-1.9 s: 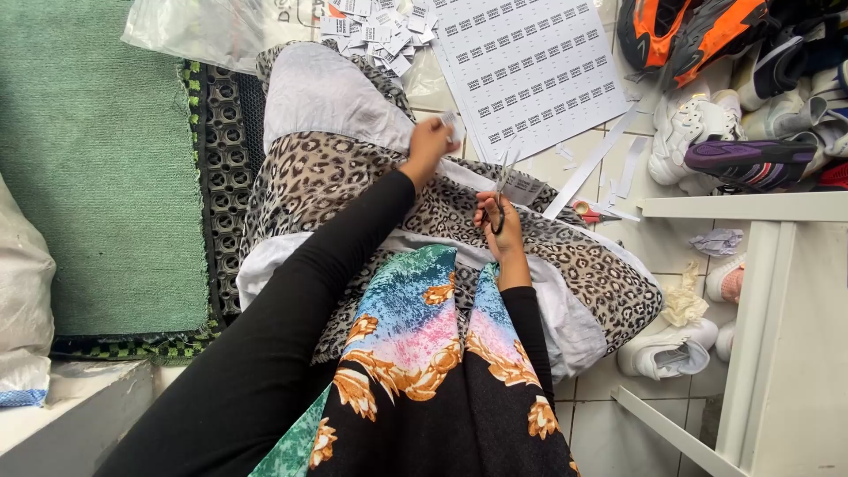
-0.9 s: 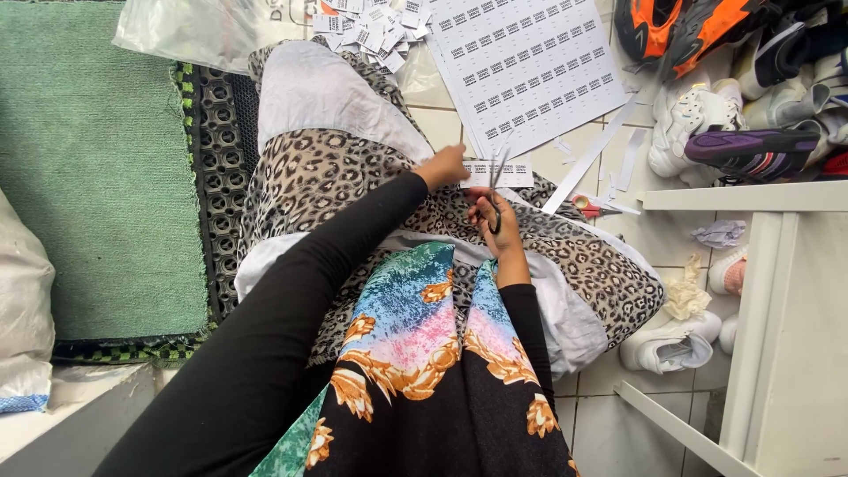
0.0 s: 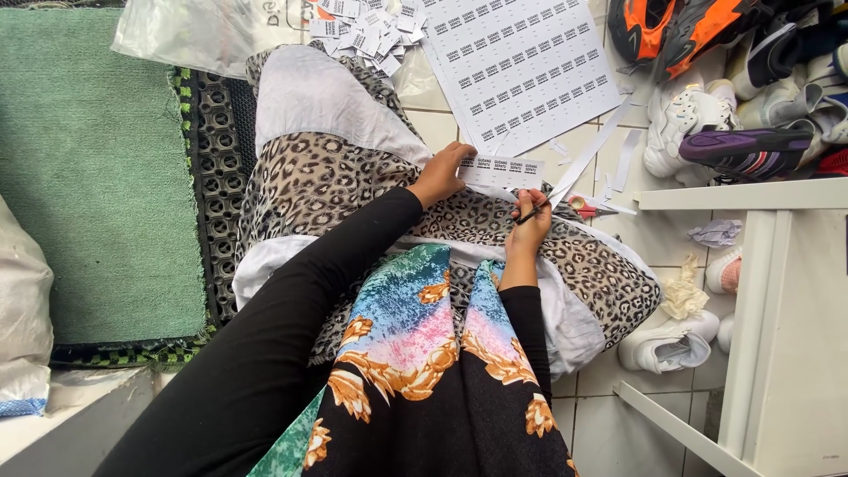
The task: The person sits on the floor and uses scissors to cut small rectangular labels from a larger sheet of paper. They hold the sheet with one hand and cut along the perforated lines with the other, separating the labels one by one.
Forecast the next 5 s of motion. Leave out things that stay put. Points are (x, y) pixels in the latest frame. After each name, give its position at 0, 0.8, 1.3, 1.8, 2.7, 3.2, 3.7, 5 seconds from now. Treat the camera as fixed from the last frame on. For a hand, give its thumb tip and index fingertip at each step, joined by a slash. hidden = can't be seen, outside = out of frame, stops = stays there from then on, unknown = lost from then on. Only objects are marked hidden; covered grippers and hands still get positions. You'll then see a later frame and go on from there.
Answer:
black-handled scissors: (549, 197) (567, 204) (564, 203) (563, 203) (568, 208) (567, 214) (561, 213) (581, 216)
paper strip of printed labels: (502, 174) (505, 180) (503, 179) (503, 178) (510, 175) (515, 168) (517, 161) (529, 175)
left hand: (457, 182)/(475, 153) (458, 184)/(481, 153) (456, 178)/(482, 149) (458, 176)/(483, 141) (464, 153)/(462, 139) (486, 131)/(453, 118) (475, 128)/(456, 116) (472, 119)/(461, 117)
right hand: (523, 190)/(533, 191) (539, 196)/(557, 192) (536, 197)/(554, 193) (535, 197)/(552, 194) (539, 201)/(555, 202) (537, 206)/(553, 208) (533, 206)/(548, 206) (551, 209)/(567, 210)

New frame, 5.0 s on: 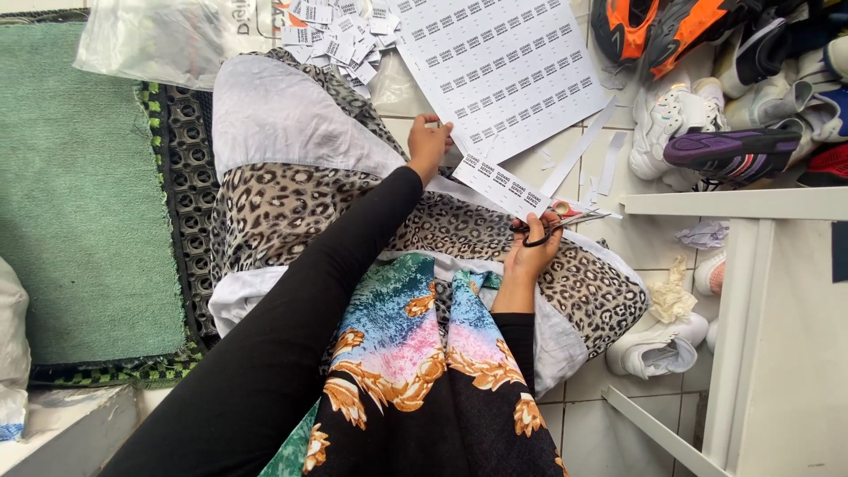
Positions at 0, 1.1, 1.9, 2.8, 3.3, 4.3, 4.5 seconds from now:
black-handled scissors: (560, 223) (546, 212) (514, 211) (456, 204) stops
paper strip of printed labels: (501, 188) (477, 193) (473, 163) (482, 165) (482, 170) stops
left hand: (451, 123)/(440, 120) (437, 182)/(447, 168) (438, 157)/(444, 149) (447, 170)/(447, 157) (453, 176)/(449, 164) stops
right hand: (530, 215)/(547, 216) (514, 209)/(533, 203) (480, 205)/(501, 197) (442, 216)/(441, 212) (447, 213)/(443, 207) (450, 209)/(447, 202) (450, 209)/(447, 201)

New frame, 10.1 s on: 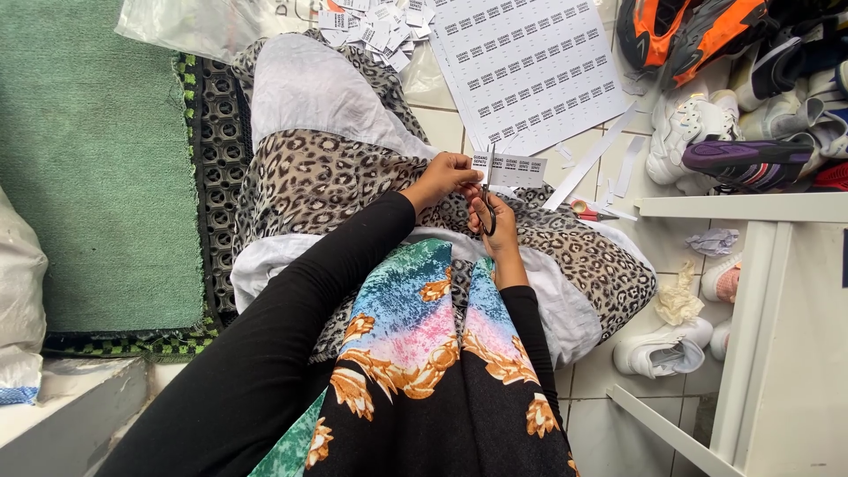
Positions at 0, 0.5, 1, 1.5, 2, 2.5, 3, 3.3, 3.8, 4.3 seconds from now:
black-handled scissors: (486, 191) (488, 191) (489, 192) (498, 189) (500, 190) (502, 191) (502, 193) (524, 198) (574, 198) (556, 188)
paper strip of printed labels: (510, 171) (515, 174) (514, 179) (496, 173) (496, 173) (496, 173) (493, 170) (505, 164) (526, 173) (505, 170)
small white paper label: hidden (482, 170) (482, 173) (480, 161) (463, 144) hidden hidden hidden hidden hidden
left hand: (481, 177)/(479, 177) (483, 179)/(480, 179) (484, 183)/(480, 182) (479, 172)/(478, 175) (465, 154)/(463, 147) (465, 134)/(455, 105) (457, 175)/(466, 155) (468, 178)/(479, 146) (487, 184)/(494, 130) (488, 170)/(481, 164)
right hand: (473, 195)/(472, 199) (475, 193)/(473, 199) (475, 192)/(474, 200) (485, 190)/(478, 193) (485, 192)/(481, 195) (485, 191)/(486, 194) (483, 193)/(484, 195) (503, 189)/(512, 191) (544, 192)/(564, 190) (525, 183)/(542, 181)

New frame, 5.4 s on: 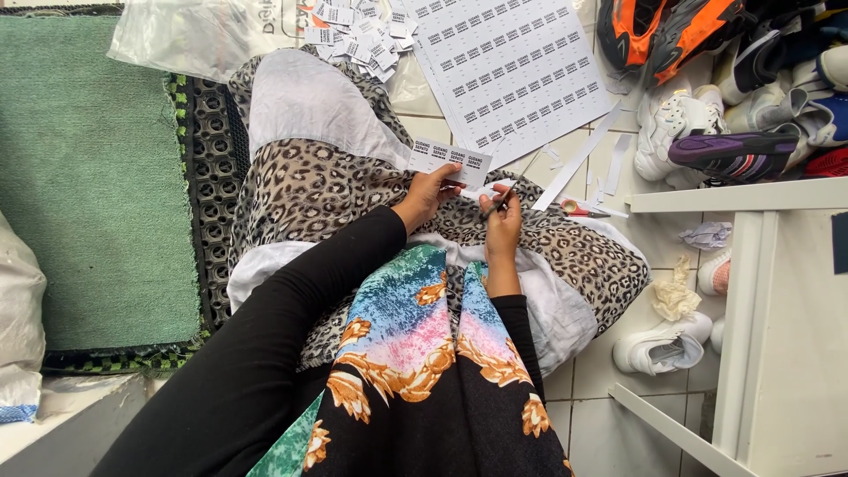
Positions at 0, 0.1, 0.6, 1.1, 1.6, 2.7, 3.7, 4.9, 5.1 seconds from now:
black-handled scissors: (510, 189) (510, 189) (502, 191) (496, 193) (480, 197) (544, 198) (495, 199) (469, 202) (469, 202)
paper strip of printed labels: (449, 163) (449, 163) (458, 150) (452, 141) (450, 146) (486, 160) (474, 141) (483, 149) (483, 148)
left hand: (462, 166)/(456, 169) (461, 167)/(456, 169) (471, 161)/(465, 158) (468, 153)/(461, 149) (471, 164)/(463, 156) (458, 157)/(458, 148) (450, 148)/(447, 141) (451, 149)/(451, 146) (451, 149)/(451, 147)
right hand: (484, 195)/(497, 187) (485, 196)/(498, 185) (477, 200)/(491, 185) (469, 202)/(484, 192) (459, 202)/(468, 204) (513, 195)/(533, 191) (467, 198)/(479, 199) (444, 208)/(455, 204) (444, 208)/(455, 204)

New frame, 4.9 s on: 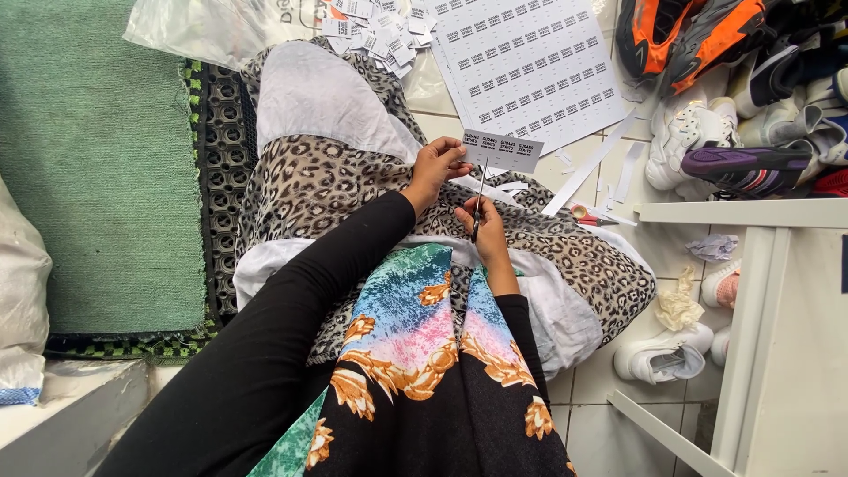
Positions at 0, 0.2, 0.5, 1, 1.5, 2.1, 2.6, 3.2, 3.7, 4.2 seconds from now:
paper strip of printed labels: (502, 151) (502, 151) (503, 150) (507, 157) (510, 165) stops
left hand: (464, 148)/(464, 145) (463, 148)/(463, 146) (465, 151)/(464, 146) (475, 160)/(469, 153) (479, 167)/(476, 160) (480, 167)/(477, 164) stops
right hand: (453, 208)/(464, 204) (453, 208)/(464, 203) (455, 207)/(464, 203) (464, 204)/(466, 198) (472, 203)/(468, 195) stops

